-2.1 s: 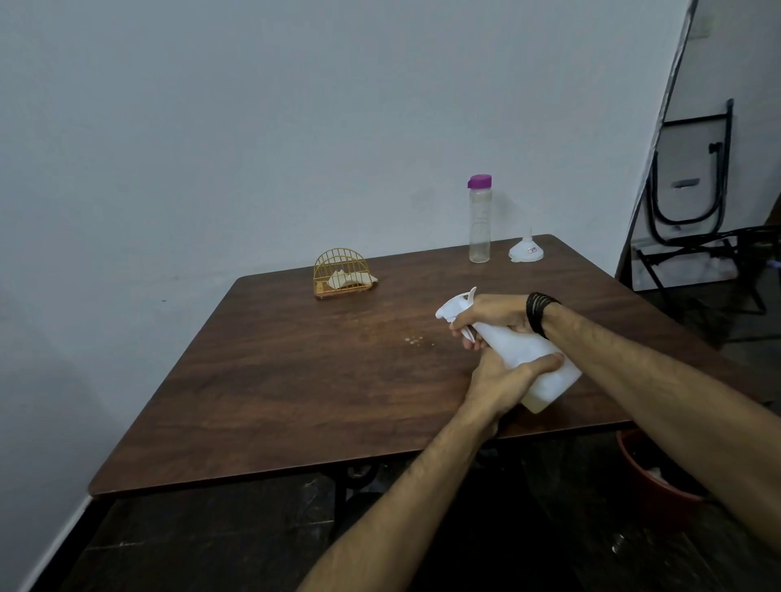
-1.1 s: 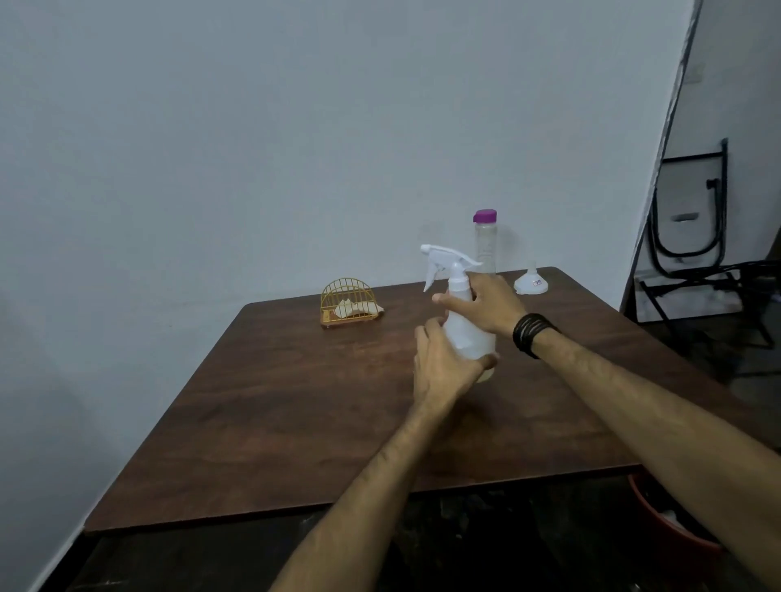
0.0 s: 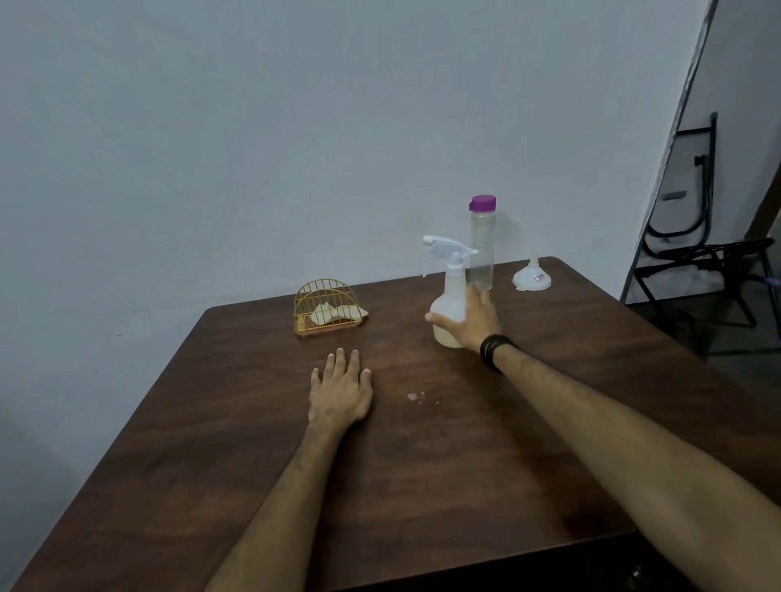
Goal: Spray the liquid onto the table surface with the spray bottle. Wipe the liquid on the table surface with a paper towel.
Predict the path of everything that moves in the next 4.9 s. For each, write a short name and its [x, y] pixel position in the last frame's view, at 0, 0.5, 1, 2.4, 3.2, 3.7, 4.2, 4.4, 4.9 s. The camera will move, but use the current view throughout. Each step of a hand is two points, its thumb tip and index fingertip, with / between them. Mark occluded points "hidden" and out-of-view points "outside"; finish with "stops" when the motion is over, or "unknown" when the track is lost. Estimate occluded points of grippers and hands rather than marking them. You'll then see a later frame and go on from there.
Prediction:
white plastic spray bottle: [453, 302] [435, 272] stops
white paper towel: [337, 314] [337, 314] [337, 314] [337, 310] [349, 286] [338, 350] [331, 355] [321, 349] [319, 343]
left hand: [366, 367]/[352, 348] [365, 365]/[352, 344] [353, 363]/[338, 344] [348, 361]/[335, 344] [348, 343]/[333, 331] [326, 337]/[342, 339] [327, 337]/[337, 350] [317, 341]/[324, 341] [331, 354]/[328, 341]
right hand: [426, 317]/[457, 290] [413, 288]/[439, 267] [392, 286]/[397, 286] [360, 295]/[358, 298] [344, 248]/[349, 242] [316, 308]/[320, 307] [322, 334]/[327, 333] [323, 354]/[328, 339] [335, 351]/[329, 342]

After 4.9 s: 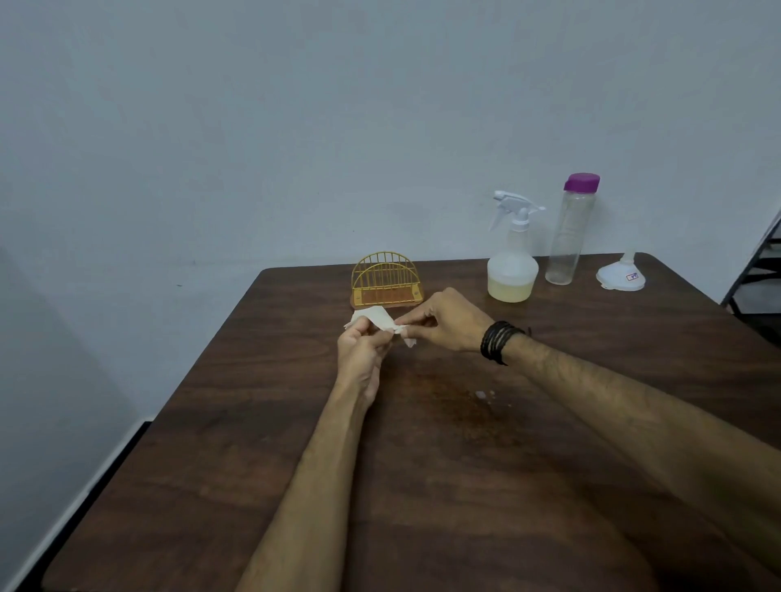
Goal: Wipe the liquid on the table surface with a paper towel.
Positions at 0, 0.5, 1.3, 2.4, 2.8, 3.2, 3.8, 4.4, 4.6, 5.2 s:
white paper towel: [383, 322] [407, 316] [399, 316] [427, 325] [424, 336] [475, 330] [488, 380] [492, 382] [483, 384] [499, 387]
left hand: [393, 336]/[392, 321] [401, 345]/[397, 321] [381, 319]/[389, 319] [404, 316]/[411, 328] [411, 330]/[411, 323] [423, 336]/[422, 326] [427, 361]/[420, 336] [413, 365]/[410, 341] stops
right hand: [401, 334]/[394, 323] [426, 293]/[421, 301] [415, 309]/[427, 302] [425, 309]/[415, 309] [416, 341]/[409, 298] [473, 318]/[472, 306] [494, 377]/[478, 375] [508, 374]/[491, 374] [477, 395]/[482, 384] [514, 386]/[493, 378]

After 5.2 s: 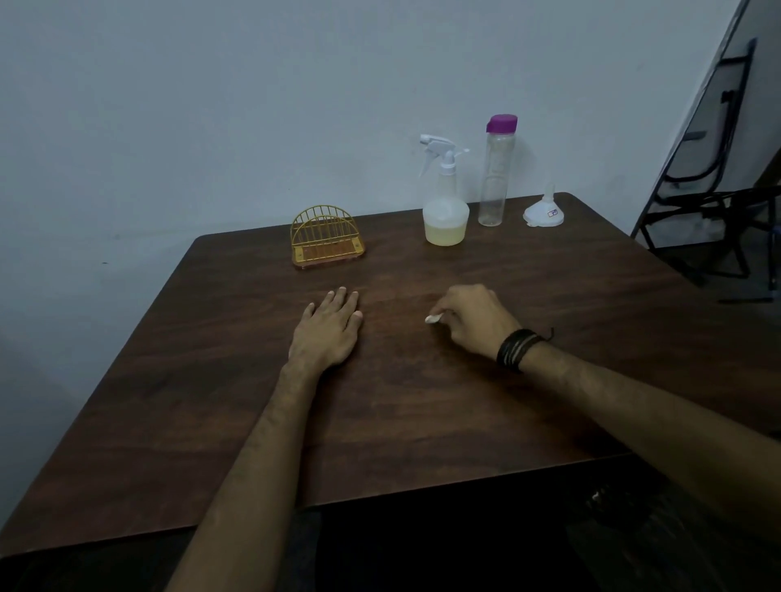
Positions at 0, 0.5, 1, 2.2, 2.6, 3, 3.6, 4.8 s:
white paper towel: [434, 319] [432, 312] [415, 330] [444, 288] [379, 342] [461, 289] [426, 281] [597, 325]
left hand: [356, 310]/[353, 289] [357, 311]/[353, 289] [357, 312]/[352, 289] [357, 311]/[352, 289] [356, 311]/[353, 289] [357, 310]/[353, 288] [357, 310]/[352, 288] [487, 367]/[471, 334]
right hand: [448, 317]/[430, 313] [441, 305]/[430, 308] [423, 330]/[413, 329] [449, 293]/[437, 286] [383, 339]/[374, 343] [469, 293]/[454, 289] [426, 286]/[419, 283] [609, 322]/[603, 301]

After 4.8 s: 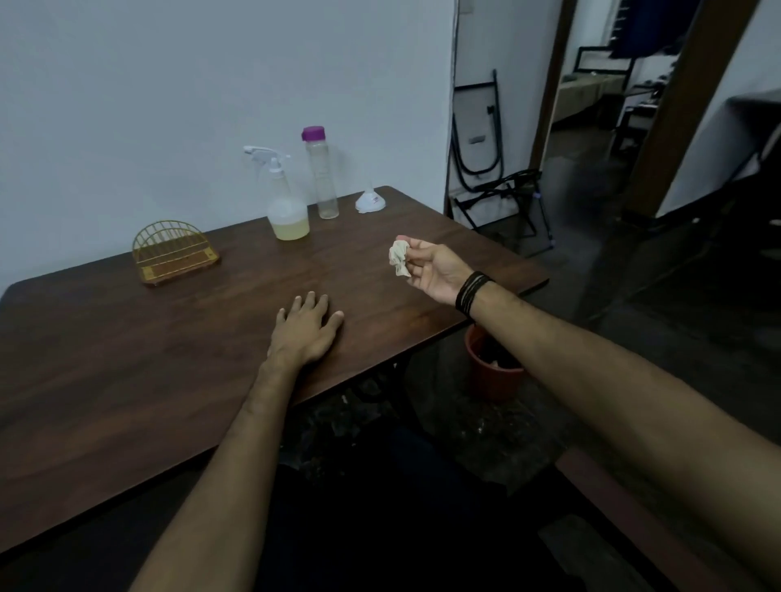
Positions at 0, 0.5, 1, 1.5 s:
white paper towel: [399, 258] [497, 232] [544, 231] [517, 305]
left hand: [338, 311]/[323, 295] [448, 294]/[430, 277] [492, 246]/[478, 233] [515, 247]/[514, 253]
right hand: [405, 252]/[398, 240] [505, 232]/[499, 219] [553, 225]/[548, 224] [517, 304]/[518, 301]

